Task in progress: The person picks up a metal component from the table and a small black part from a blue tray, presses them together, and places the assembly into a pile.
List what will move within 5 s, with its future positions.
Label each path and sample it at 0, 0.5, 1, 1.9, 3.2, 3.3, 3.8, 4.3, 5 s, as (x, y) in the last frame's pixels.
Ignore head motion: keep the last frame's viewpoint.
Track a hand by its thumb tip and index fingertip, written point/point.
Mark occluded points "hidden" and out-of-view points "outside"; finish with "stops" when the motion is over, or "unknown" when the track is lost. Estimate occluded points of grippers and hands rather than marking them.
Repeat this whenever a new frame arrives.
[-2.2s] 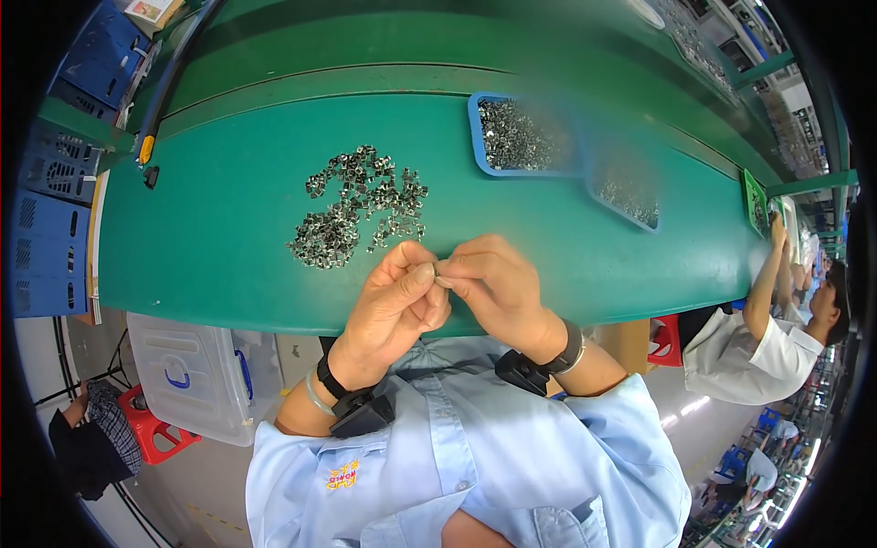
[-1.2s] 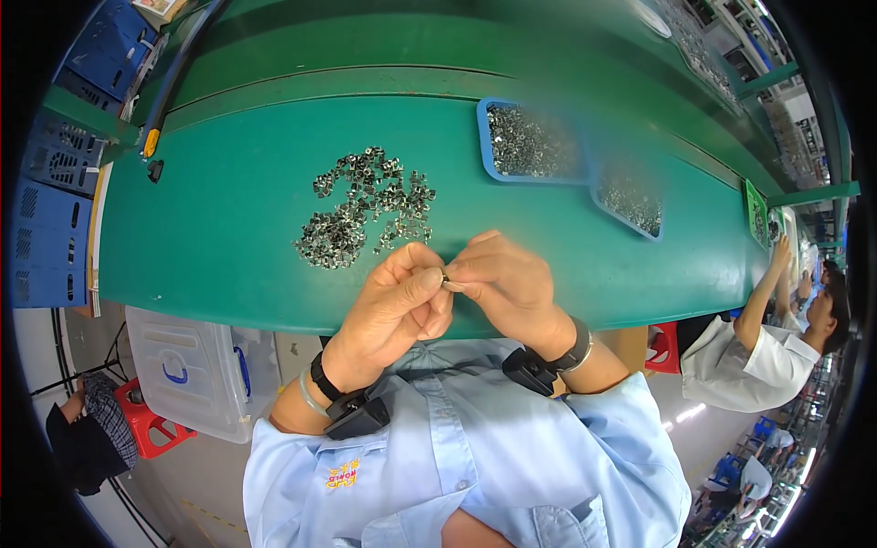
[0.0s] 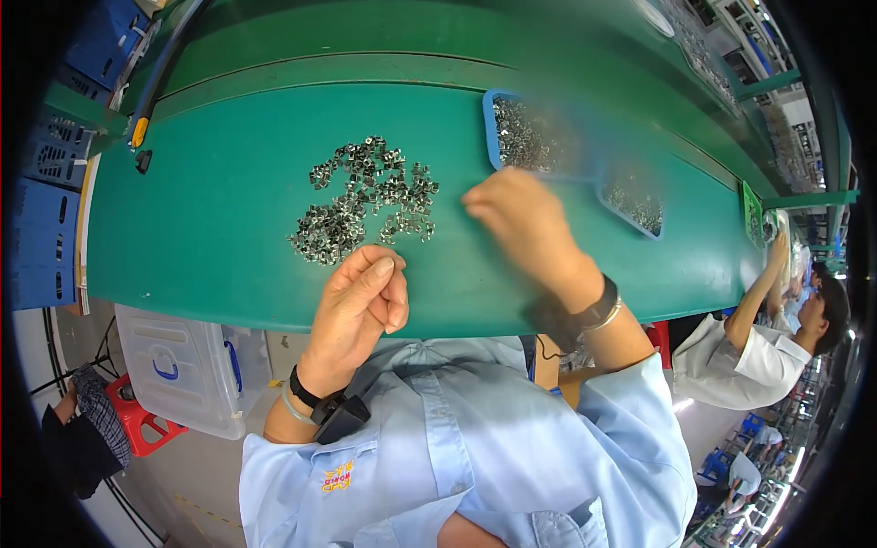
small black and silver metal clip: hidden (442, 224) (450, 254) (440, 254) (439, 259) (439, 261) (436, 268) stops
left hand: (382, 259)/(397, 264) (409, 251)/(418, 252) (431, 251)/(446, 252) (434, 255)/(446, 257) (430, 261)/(434, 265) (426, 263)/(432, 265) (420, 265)/(431, 263) stops
right hand: (479, 210)/(478, 198) (456, 229)/(454, 217) (460, 267)/(462, 248) (453, 262)/(453, 245) (452, 267)/(449, 251) (451, 268)/(447, 252) (450, 277)/(447, 263) (447, 273)/(443, 261) unknown

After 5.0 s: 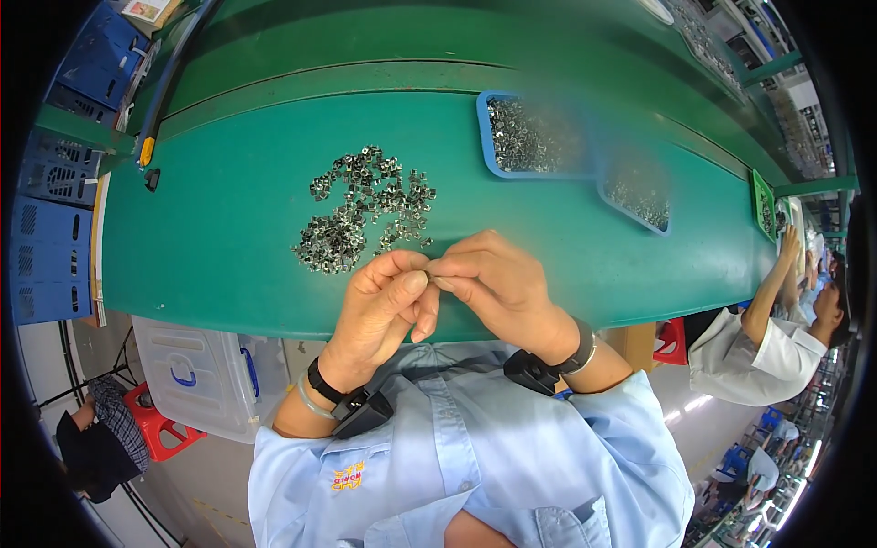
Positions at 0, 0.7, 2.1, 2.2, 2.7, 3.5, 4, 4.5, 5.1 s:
left hand: (414, 275)/(432, 269) (413, 276)/(434, 270) (409, 257)/(426, 263) (410, 260)/(427, 267) (414, 259)/(430, 260) (414, 267)/(420, 271) (413, 269)/(416, 276) stops

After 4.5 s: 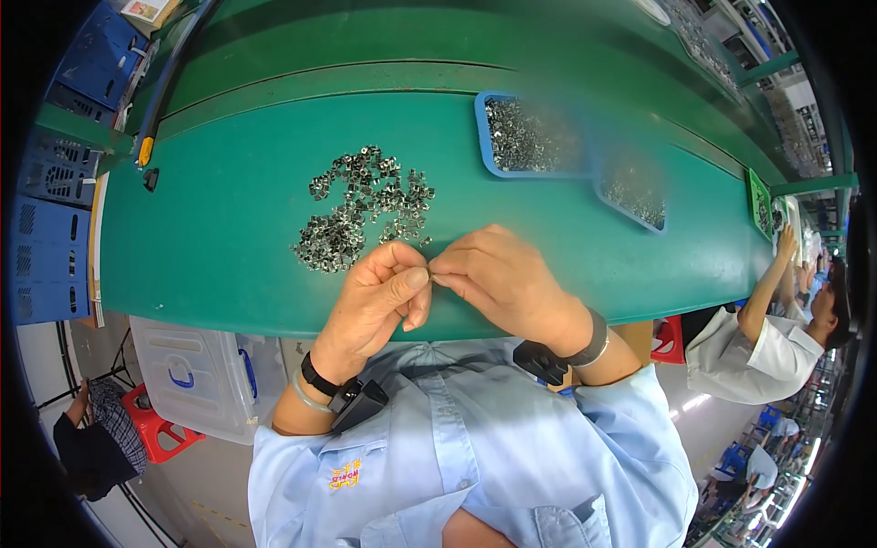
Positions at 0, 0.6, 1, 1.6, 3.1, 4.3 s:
small black and silver metal clip: hidden hidden hidden hidden (437, 239) (442, 267)
left hand: (417, 269)/(419, 276) (417, 269)/(416, 279) (417, 271)/(416, 282) (413, 271)/(424, 278) (387, 260)/(401, 259) (425, 259)/(442, 267)
right hand: (444, 285)/(440, 269) (443, 283)/(440, 267) (443, 287)/(438, 273) (447, 284)/(443, 269) (447, 248)/(445, 234) (451, 280)/(453, 265)

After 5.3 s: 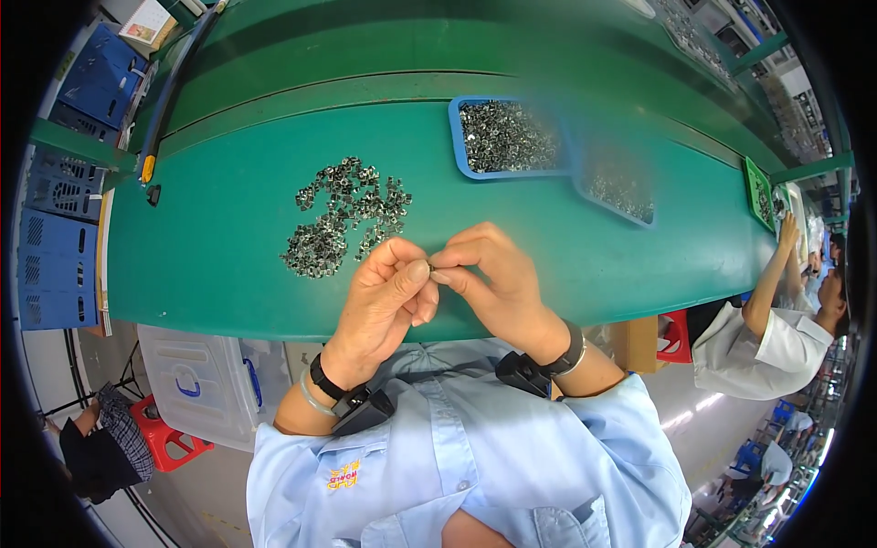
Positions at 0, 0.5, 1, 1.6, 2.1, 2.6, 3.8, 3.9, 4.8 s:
small black and silver metal clip: hidden hidden hidden hidden hidden hidden (408, 243) (410, 246) (418, 261)
left hand: (415, 260)/(422, 268) (411, 256)/(419, 260) (403, 267)/(418, 271) (412, 264)/(418, 271) (404, 252)/(424, 258) (366, 264)/(379, 263) (392, 248)/(407, 248) (397, 248)/(411, 247) (402, 262)/(415, 261)
right hand: (436, 279)/(441, 263) (437, 269)/(439, 256) (436, 282)/(435, 271) (437, 279)/(436, 268) (439, 264)/(439, 254) (453, 184)/(454, 173) (418, 249)/(410, 231) (420, 256)/(408, 237) (426, 269)/(425, 256)

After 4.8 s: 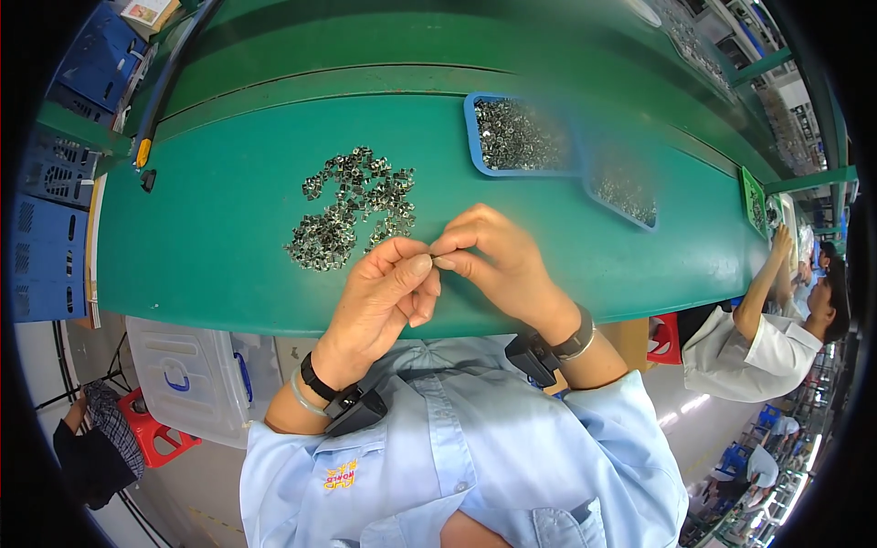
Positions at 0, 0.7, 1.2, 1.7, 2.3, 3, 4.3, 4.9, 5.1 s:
small black and silver metal clip: (433, 256) (437, 257) (431, 261) (426, 263) (417, 270) (418, 265) hidden hidden hidden
left hand: (418, 257)/(430, 256) (423, 256)/(427, 260) (414, 258)/(426, 265) (408, 260)/(418, 263) (401, 264)/(409, 267) (394, 256)/(412, 261) (401, 257)/(421, 257) stops
right hand: (441, 264)/(442, 251) (440, 265)/(441, 249) (438, 270)/(441, 256) (431, 270)/(435, 257) (424, 276)/(422, 265) (424, 271)/(425, 260) (434, 268)/(434, 247) stops

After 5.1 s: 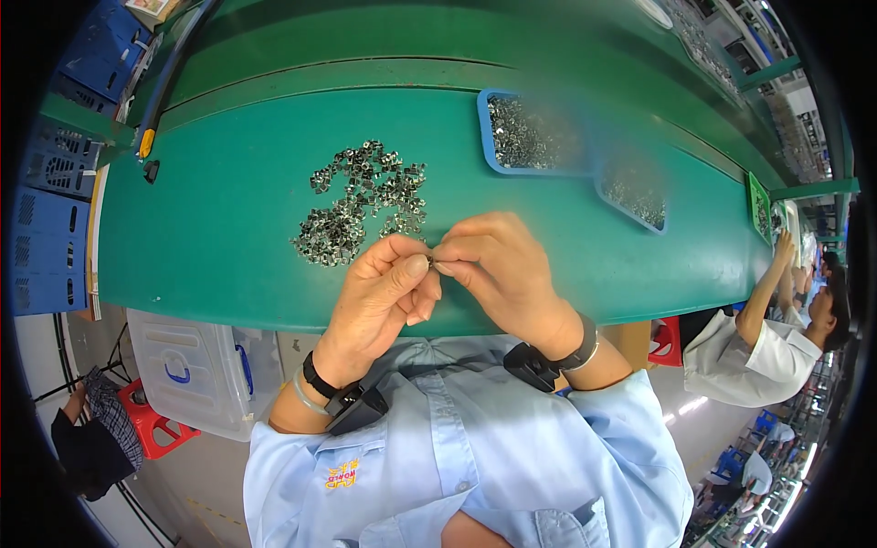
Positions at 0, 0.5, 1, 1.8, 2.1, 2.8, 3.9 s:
left hand: (415, 256)/(428, 257) (417, 263)/(425, 260) (420, 265)/(426, 262) (411, 249)/(427, 253) (416, 248)/(439, 254) (405, 249)/(429, 243) (434, 243)/(445, 245)
right hand: (448, 266)/(447, 252) (446, 270)/(444, 255) (447, 270)/(444, 258) (443, 269)/(444, 246) (445, 264)/(445, 245) (556, 135)/(563, 126) (453, 256)/(447, 241)

